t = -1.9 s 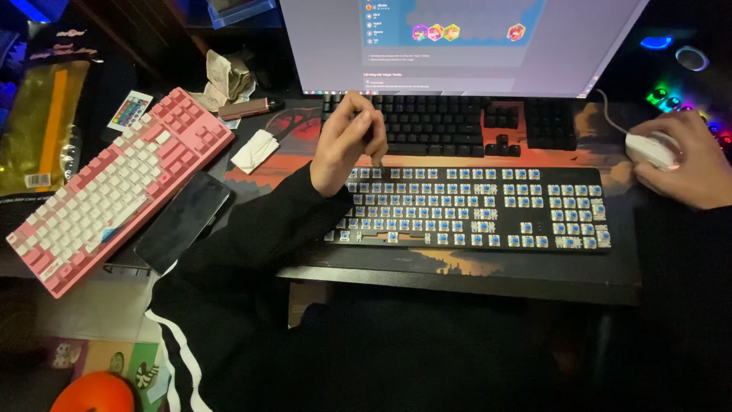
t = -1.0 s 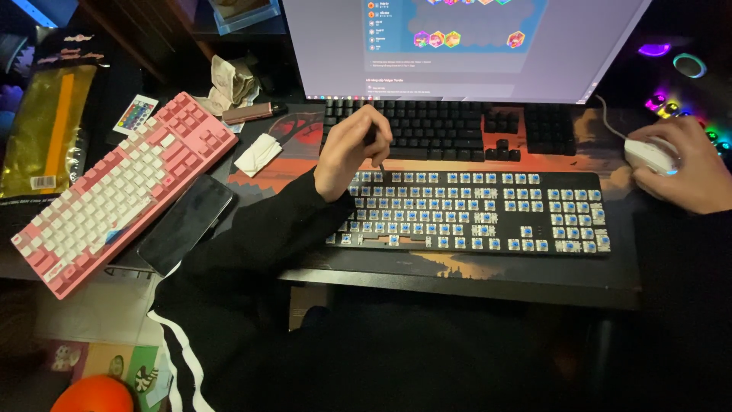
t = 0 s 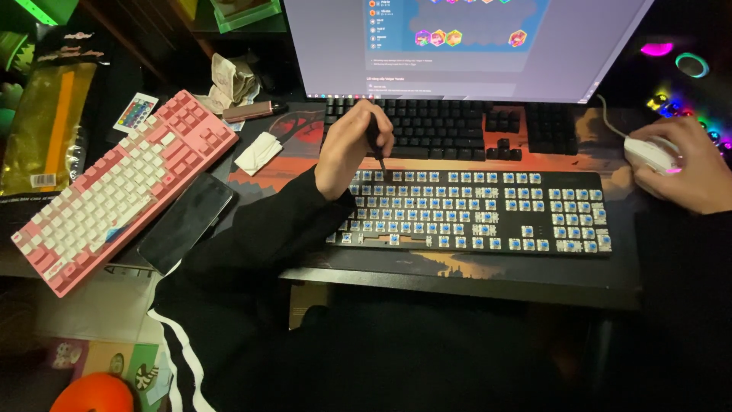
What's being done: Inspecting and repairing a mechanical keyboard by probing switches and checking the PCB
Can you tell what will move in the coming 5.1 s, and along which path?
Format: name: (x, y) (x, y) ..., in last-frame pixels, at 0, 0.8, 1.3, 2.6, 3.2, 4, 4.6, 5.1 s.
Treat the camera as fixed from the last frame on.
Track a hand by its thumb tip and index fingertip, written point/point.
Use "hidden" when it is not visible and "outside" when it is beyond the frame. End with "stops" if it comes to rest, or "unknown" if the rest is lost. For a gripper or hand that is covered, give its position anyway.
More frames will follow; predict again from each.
left hand: (368, 113)/(383, 135) (374, 118)/(380, 130) (372, 116)/(381, 134) (373, 117)/(363, 132) (370, 116)/(380, 144) (374, 118)/(382, 132) (367, 112)/(382, 134) (371, 114)/(391, 137)
right hand: (638, 168)/(634, 138) (638, 168)/(633, 137) (639, 169)/(634, 136) (650, 165)/(649, 130) stops

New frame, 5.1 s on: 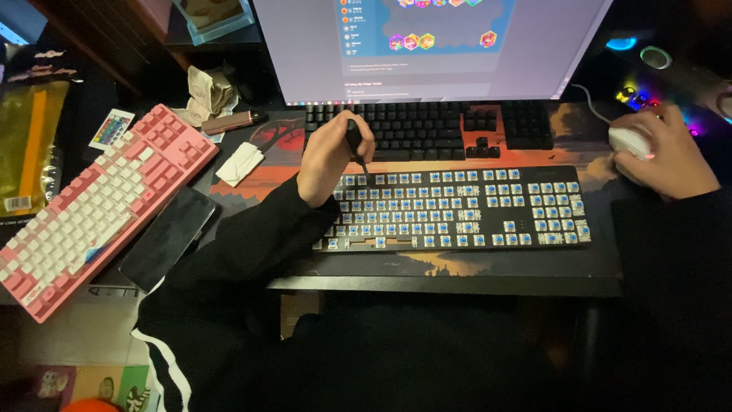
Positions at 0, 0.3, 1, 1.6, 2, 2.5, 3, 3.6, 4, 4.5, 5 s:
left hand: (346, 120)/(368, 142) (347, 123)/(366, 129) (340, 117)/(372, 139) (339, 118)/(370, 142) (348, 127)/(359, 135) (351, 126)/(349, 133) (350, 124)/(346, 135) (353, 126)/(356, 137) (353, 127)/(365, 143) stops

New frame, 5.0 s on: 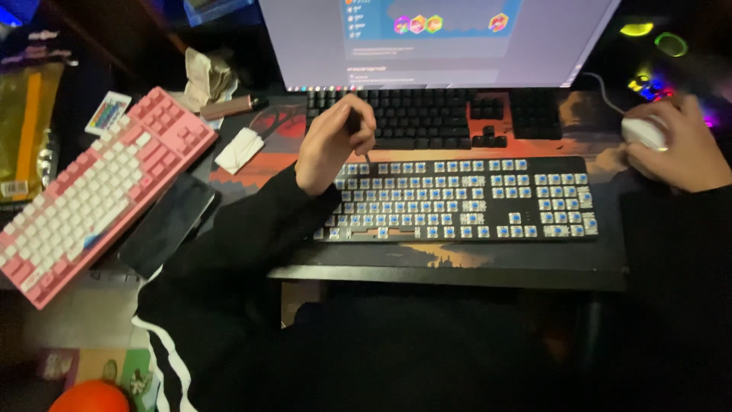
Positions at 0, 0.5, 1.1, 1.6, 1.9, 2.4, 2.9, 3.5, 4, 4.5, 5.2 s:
black screwdriver: (357, 132) (357, 146) (356, 160) (379, 148) (389, 149) (411, 149) (405, 155) (401, 150) (402, 148) (403, 163) (409, 150)
left hand: (348, 107)/(371, 130) (361, 126)/(364, 157) (358, 142)/(356, 172) (380, 134)/(381, 159) (391, 135)/(391, 160) (410, 129)/(413, 101) (387, 145)/(395, 106) (385, 166)/(379, 167) (392, 173)/(383, 173) (393, 174)/(377, 176) (407, 186)/(382, 189)
right hand: (632, 150)/(629, 115) (617, 147)/(611, 120) (563, 140)/(545, 121) (497, 159)/(490, 148) (497, 165)/(486, 148) (435, 166)/(421, 117) (392, 151)/(403, 137) (408, 139)/(391, 135) (406, 120)/(385, 147) (391, 141)/(382, 130) (396, 171)/(377, 144)

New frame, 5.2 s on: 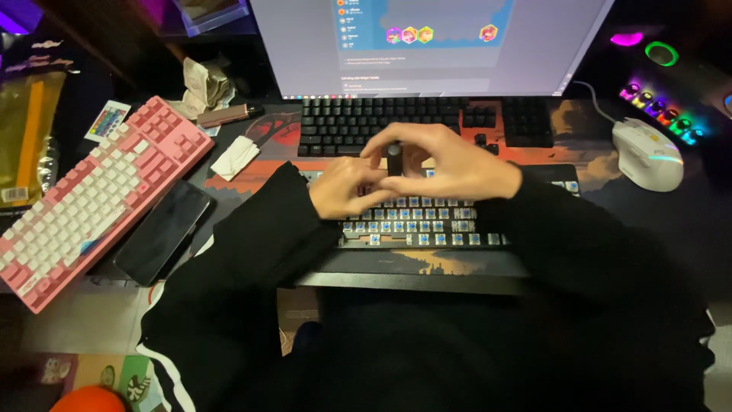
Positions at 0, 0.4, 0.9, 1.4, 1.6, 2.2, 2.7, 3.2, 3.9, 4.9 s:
black screwdriver: (395, 161) (389, 167) (397, 167) (401, 170) (402, 172) (399, 168) (401, 168) (399, 167) (388, 168) (362, 205)
left hand: (396, 195)/(372, 198) (397, 202)/(379, 192) (398, 201)/(386, 188) (398, 204)/(384, 190) (397, 199)/(384, 193) (395, 196)/(381, 193) (392, 197)/(381, 192) (393, 197)/(382, 192) (390, 197)/(375, 193) (351, 244)/(366, 219)
right hand: (381, 182)/(363, 155) (383, 187)/(364, 157) (389, 187)/(367, 171) (393, 189)/(372, 177) (393, 190)/(374, 179) (392, 190)/(371, 174) (393, 189)/(372, 174) (392, 190)/(371, 172) (388, 193)/(365, 169) (361, 234)/(345, 210)

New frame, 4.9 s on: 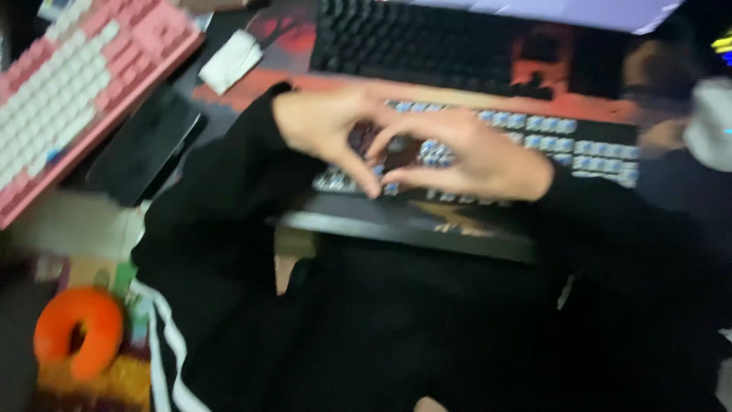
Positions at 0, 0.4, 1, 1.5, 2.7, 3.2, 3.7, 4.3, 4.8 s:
black screwdriver: (396, 152) (395, 172) (386, 180) (381, 190) (392, 181) (383, 184) (379, 182) (389, 171) (389, 163)
left hand: (372, 198)/(393, 169) (378, 197)/(399, 171) (376, 189)/(408, 174) (374, 201)/(402, 184) (380, 195)/(401, 172) (374, 199)/(412, 180) (375, 193)/(413, 180) (383, 196)/(369, 163) (382, 197)/(419, 164)
right hand: (388, 189)/(373, 156) (394, 170)/(375, 159) (387, 197)/(368, 179) (386, 203)/(368, 191) (383, 218)/(371, 178) (382, 215)/(360, 179) (384, 197)/(358, 185) (382, 189)/(390, 160) (384, 183)/(356, 116)

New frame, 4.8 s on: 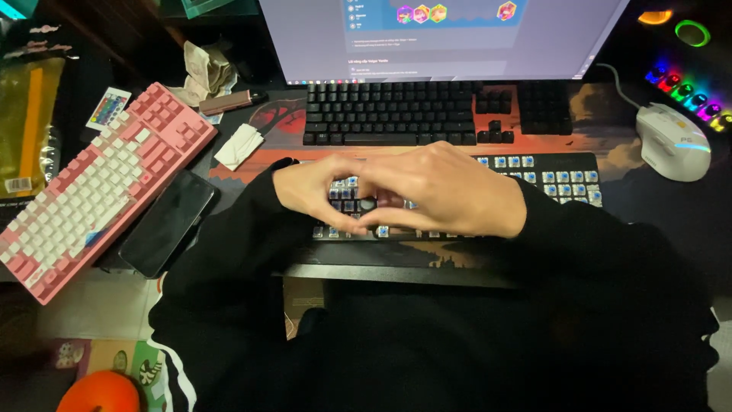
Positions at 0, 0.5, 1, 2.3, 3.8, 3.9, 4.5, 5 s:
black screwdriver: (367, 206) (377, 210) (385, 210) (498, 190) (474, 199) (469, 197) (476, 194) (467, 198)
left hand: (368, 235)/(395, 205) (358, 201)/(380, 205) (390, 165)/(382, 158) (396, 163)/(386, 159) (392, 167)/(382, 166) stops
right hand: (366, 223)/(337, 173) (360, 244)/(366, 219) (350, 236)/(361, 236) (526, 175)/(490, 205) (459, 232)/(449, 213) (461, 230)/(449, 214) (451, 236)/(460, 224) (453, 233)/(461, 221)

